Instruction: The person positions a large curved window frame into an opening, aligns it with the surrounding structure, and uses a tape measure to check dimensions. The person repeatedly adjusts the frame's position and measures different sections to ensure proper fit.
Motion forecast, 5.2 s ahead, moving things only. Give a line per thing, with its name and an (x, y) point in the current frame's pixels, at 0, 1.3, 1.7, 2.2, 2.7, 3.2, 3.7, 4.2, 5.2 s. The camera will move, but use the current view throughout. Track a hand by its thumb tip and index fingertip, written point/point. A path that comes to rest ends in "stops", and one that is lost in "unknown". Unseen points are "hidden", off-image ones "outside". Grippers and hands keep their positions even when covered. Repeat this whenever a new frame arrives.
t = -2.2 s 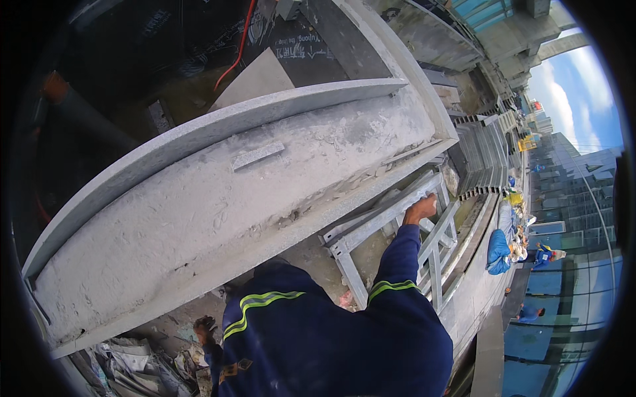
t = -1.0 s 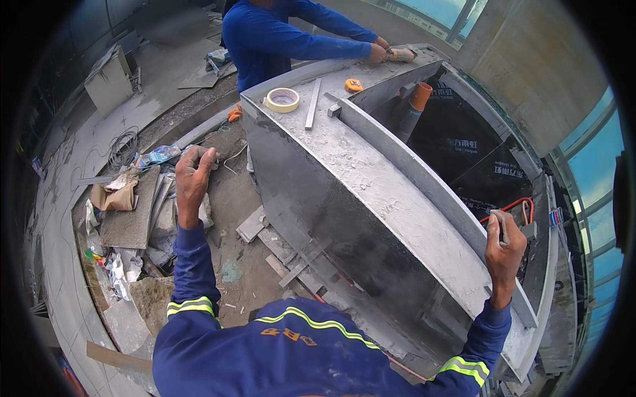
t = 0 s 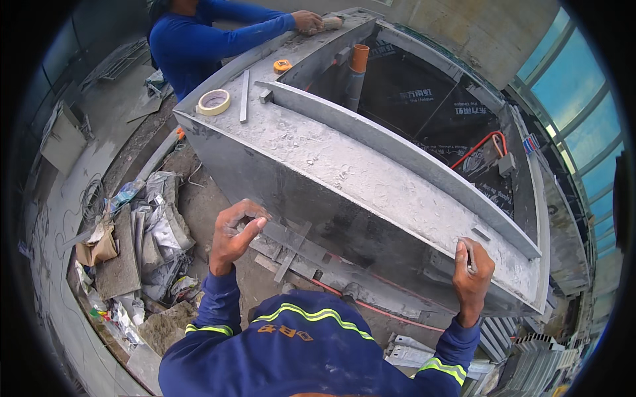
yellow-orange tape measure: (282, 66) (417, 181) (512, 283) (524, 283) (523, 289) (527, 328) (513, 336) (512, 338) (535, 324)
left hand: (263, 221)/(262, 220) (425, 202)/(462, 160) (512, 271)/(517, 262) (524, 284)/(531, 272) (532, 280)/(525, 277) (530, 237)/(526, 233) (530, 239)/(525, 234) (531, 239)/(525, 232) (540, 241)/(537, 235)
right hand: (459, 245)/(459, 240) (484, 240)/(464, 200) (507, 275)/(523, 273) (529, 279)/(533, 278) (526, 281)/(526, 280) (519, 329)/(518, 327) (509, 332)/(514, 327) (506, 334)/(516, 327) (525, 323)/(531, 320)

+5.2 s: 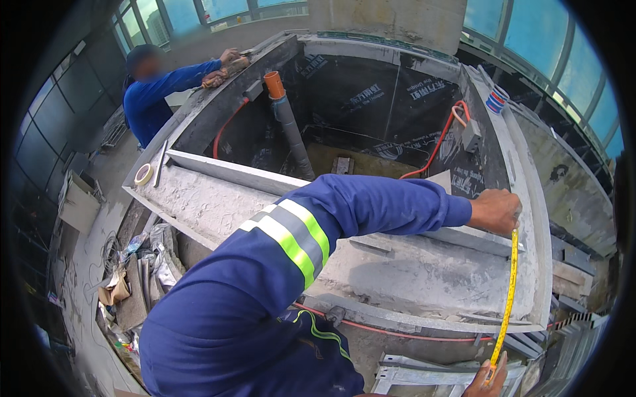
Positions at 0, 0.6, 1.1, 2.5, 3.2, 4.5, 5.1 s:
yellow-orange tape measure: (490, 374) (298, 255) hidden (165, 194) stops
short square metal tube piece: hidden hidden (189, 322) (189, 211) (196, 209) (190, 209) (207, 201)
small flat gray stone shim: hidden hidden hidden (360, 271) (367, 267) (362, 260) (369, 260)
left hand: (511, 229)/(505, 221) (221, 334)/(232, 312) (193, 319)/(196, 321) (197, 212)/(196, 208) (203, 213)/(202, 207) (198, 211)/(197, 209) (212, 212)/(209, 206)
right hand: (486, 363)/(504, 355) (291, 260)/(302, 217) (174, 202)/(179, 185) (342, 261)/(362, 263) (351, 257)/(376, 259) (339, 252)/(363, 254) (350, 251)/(376, 255)

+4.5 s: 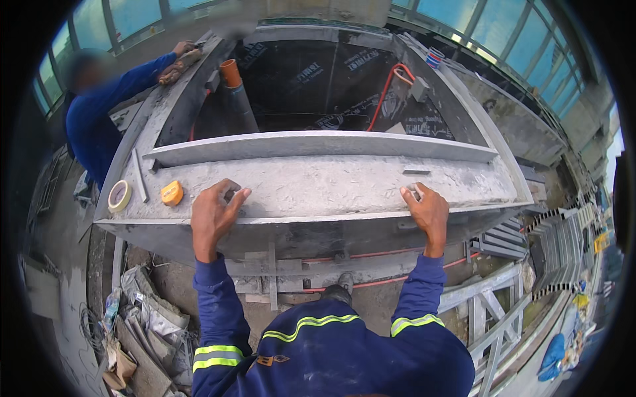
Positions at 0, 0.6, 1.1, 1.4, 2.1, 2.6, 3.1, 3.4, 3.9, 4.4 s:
short square metal tube piece: (229, 195) (251, 178) (251, 179) (247, 184) (246, 186) (229, 192) stops
left hand: (246, 191)/(234, 193) (265, 187)/(252, 185) (261, 189)/(253, 184) (261, 190)/(251, 188) (257, 191)/(246, 189) (247, 192)/(236, 194) stops
right hand: (399, 189)/(409, 189) (407, 186)/(418, 188) (412, 187)/(420, 189) (416, 187)/(425, 186) (413, 190)/(422, 189) (404, 193)/(416, 189) stops

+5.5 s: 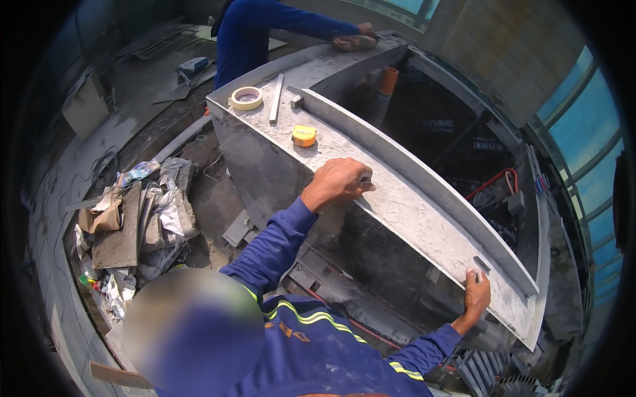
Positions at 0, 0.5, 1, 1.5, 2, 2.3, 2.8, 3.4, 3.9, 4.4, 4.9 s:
short square metal tube piece: (365, 179) (363, 178) (363, 178) (362, 178) (362, 178) (361, 178) (363, 177) (358, 176) (340, 175) (325, 177) (338, 177)
small flat gray stone shim: (478, 276) (476, 276) (476, 277) (475, 276) (475, 277) (475, 276) (476, 274) (473, 275) (506, 311) (508, 304) (508, 303)
left hand: (370, 188)/(362, 181) (369, 188)/(362, 180) (369, 188)/(360, 179) (369, 189)/(361, 179) (371, 188)/(360, 178) (371, 188)/(359, 178) (372, 188)/(360, 181) (369, 187)/(361, 180) (356, 186)/(349, 176) (334, 175)/(326, 167) (347, 168)/(338, 159)
right hand: (469, 269)/(478, 271) (467, 269)/(479, 272) (468, 268)/(478, 271) (468, 268)/(477, 271) (468, 268)/(473, 272) (469, 267)/(475, 271) (468, 268)/(476, 270) (468, 270)/(471, 274) (503, 303)/(505, 301) (504, 304)/(505, 296) (503, 306)/(504, 295)

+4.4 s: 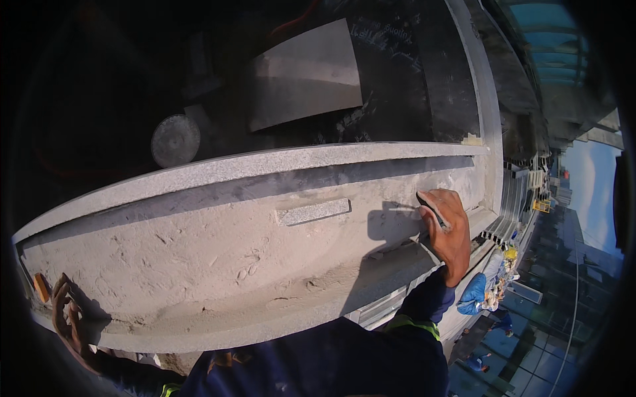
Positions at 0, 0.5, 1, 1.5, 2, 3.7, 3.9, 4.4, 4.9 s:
short square metal tube piece: (72, 310) (71, 310) (71, 311) (71, 313) hidden (66, 282) (68, 278) (70, 253) hidden
small flat gray stone shim: (432, 210) (433, 210) (434, 212) (435, 214) (435, 212) (358, 237) (363, 213) (380, 187) (362, 183)
left hand: (70, 302)/(64, 283) (62, 297)/(55, 278) (71, 292)/(65, 276) (76, 286)/(71, 272) (79, 291)/(74, 278) (70, 281)/(60, 262) (78, 278)/(67, 259) (86, 264)/(75, 246) unknown
right hand: (424, 210)/(424, 192) (423, 215)/(421, 190) (424, 221)/(420, 191) (424, 223)/(418, 190) (424, 223)/(415, 181) (344, 243)/(358, 222) (340, 217)/(356, 200) (365, 195)/(377, 182) (332, 194)/(358, 167)

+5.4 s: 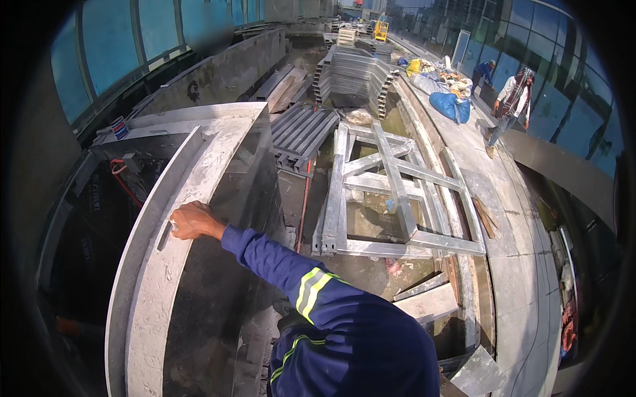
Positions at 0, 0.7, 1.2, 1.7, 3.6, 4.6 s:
small flat gray stone shim: (174, 224) (196, 205) (190, 210) (188, 222) hidden hidden
right hand: (176, 234)/(179, 224) (190, 215)/(196, 210) (185, 222)/(190, 214) (183, 231)/(187, 216) (240, 169)/(229, 151) (211, 170)/(209, 156)

